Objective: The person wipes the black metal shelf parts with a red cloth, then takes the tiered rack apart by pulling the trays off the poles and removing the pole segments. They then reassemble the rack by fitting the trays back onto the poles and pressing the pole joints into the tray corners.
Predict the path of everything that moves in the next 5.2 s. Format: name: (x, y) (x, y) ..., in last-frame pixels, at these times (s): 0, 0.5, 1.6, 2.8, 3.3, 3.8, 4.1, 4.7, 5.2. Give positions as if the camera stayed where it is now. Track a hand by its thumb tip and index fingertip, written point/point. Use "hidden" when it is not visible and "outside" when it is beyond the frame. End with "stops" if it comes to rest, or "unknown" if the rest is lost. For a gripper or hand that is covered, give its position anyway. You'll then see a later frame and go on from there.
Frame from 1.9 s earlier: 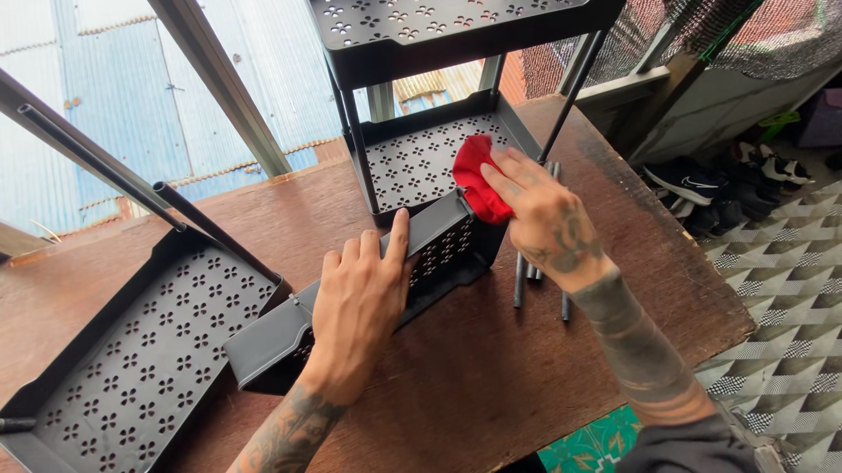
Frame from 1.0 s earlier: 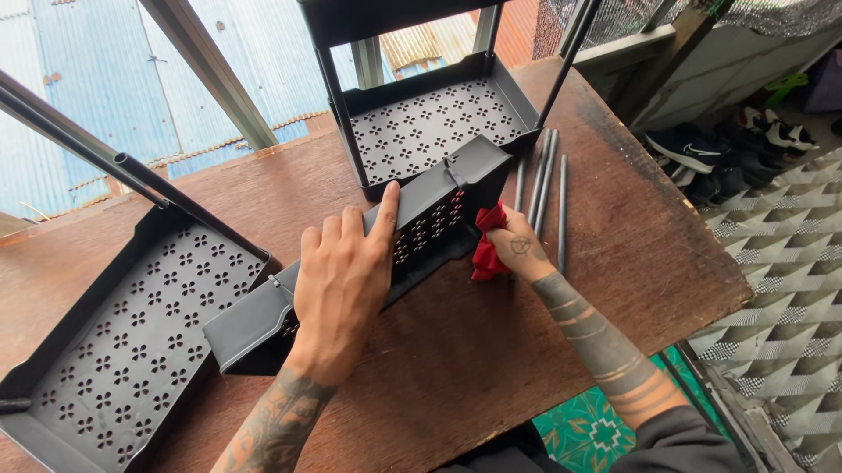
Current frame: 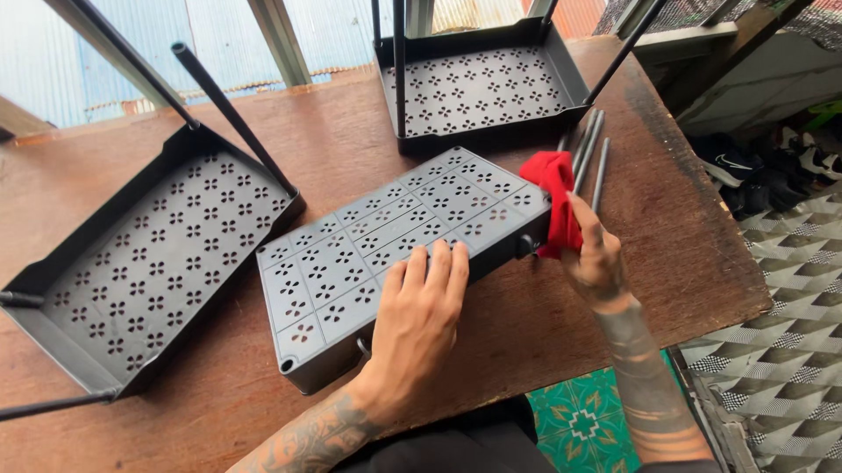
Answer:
red cloth: (555, 197) (560, 205) (349, 212) (314, 274) (461, 198) (428, 238) (431, 237) (497, 240) (487, 257)
black perforated tray without poles: (401, 260) (397, 261) (384, 258) (384, 261) (379, 261) (385, 261) (388, 262) (390, 265) (389, 258)
left hand: (445, 290)/(456, 238) (450, 321)/(459, 280) (291, 303)/(247, 263) (264, 301)/(258, 265) (277, 298)/(258, 265) stops
right hand: (566, 231)/(578, 192) (581, 228)/(566, 184) (374, 237)/(341, 221) (342, 309)/(305, 284) (457, 240)/(430, 208) (450, 276)/(417, 256) (432, 283)/(408, 262) (499, 282)/(474, 259) (502, 298)/(472, 280)

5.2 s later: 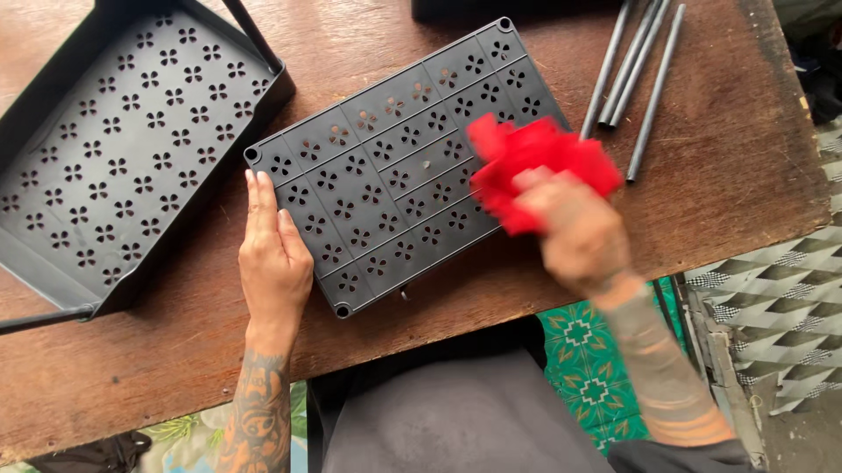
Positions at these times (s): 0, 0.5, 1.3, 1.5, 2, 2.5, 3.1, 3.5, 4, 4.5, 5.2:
red cloth: (539, 171) (377, 251) (357, 209) (481, 96) (336, 169) (485, 92) (532, 105) (325, 170) (416, 91) (535, 102) (536, 102)
black perforated tray without poles: (416, 168) (425, 177) (430, 184) (421, 186) (431, 184) (430, 187) (424, 186) (432, 184) (429, 180) (422, 185) (425, 193)
left hand: (283, 211)/(261, 170) (289, 215)/(268, 172) (292, 220)/(272, 176) (292, 219)/(272, 177) (292, 219)/(273, 177) (296, 219)/(275, 178) (290, 217)/(271, 175) (290, 218)/(244, 170) (292, 216)/(240, 173) (289, 217)/(244, 171) (294, 225)/(280, 185)
right hand: (551, 220)/(519, 198) (389, 294)/(364, 279) (368, 239)/(345, 226) (487, 130)/(463, 113) (348, 200)/(314, 185) (475, 140)/(446, 101) (530, 147)/(497, 114) (343, 206)/(306, 185) (408, 128)/(381, 97) (527, 152)/(493, 124) (554, 144)/(522, 118)

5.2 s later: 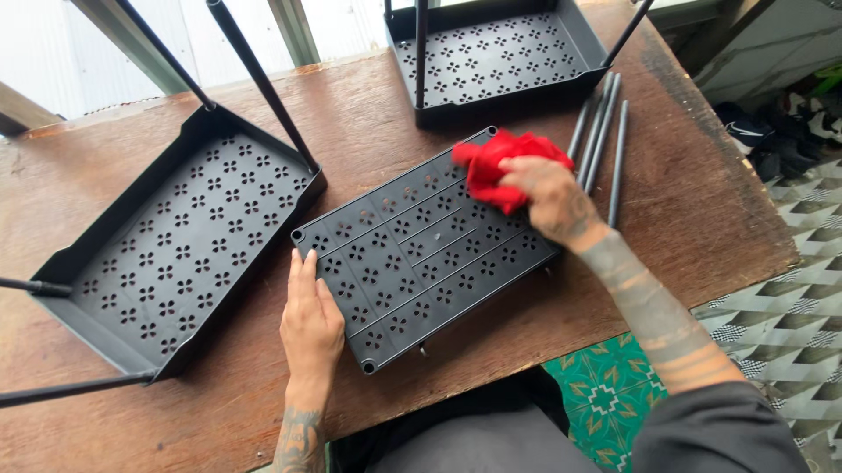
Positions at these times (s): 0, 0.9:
red cloth: (510, 168) (523, 121)
right hand: (531, 198)/(501, 181) (524, 149)/(530, 136)

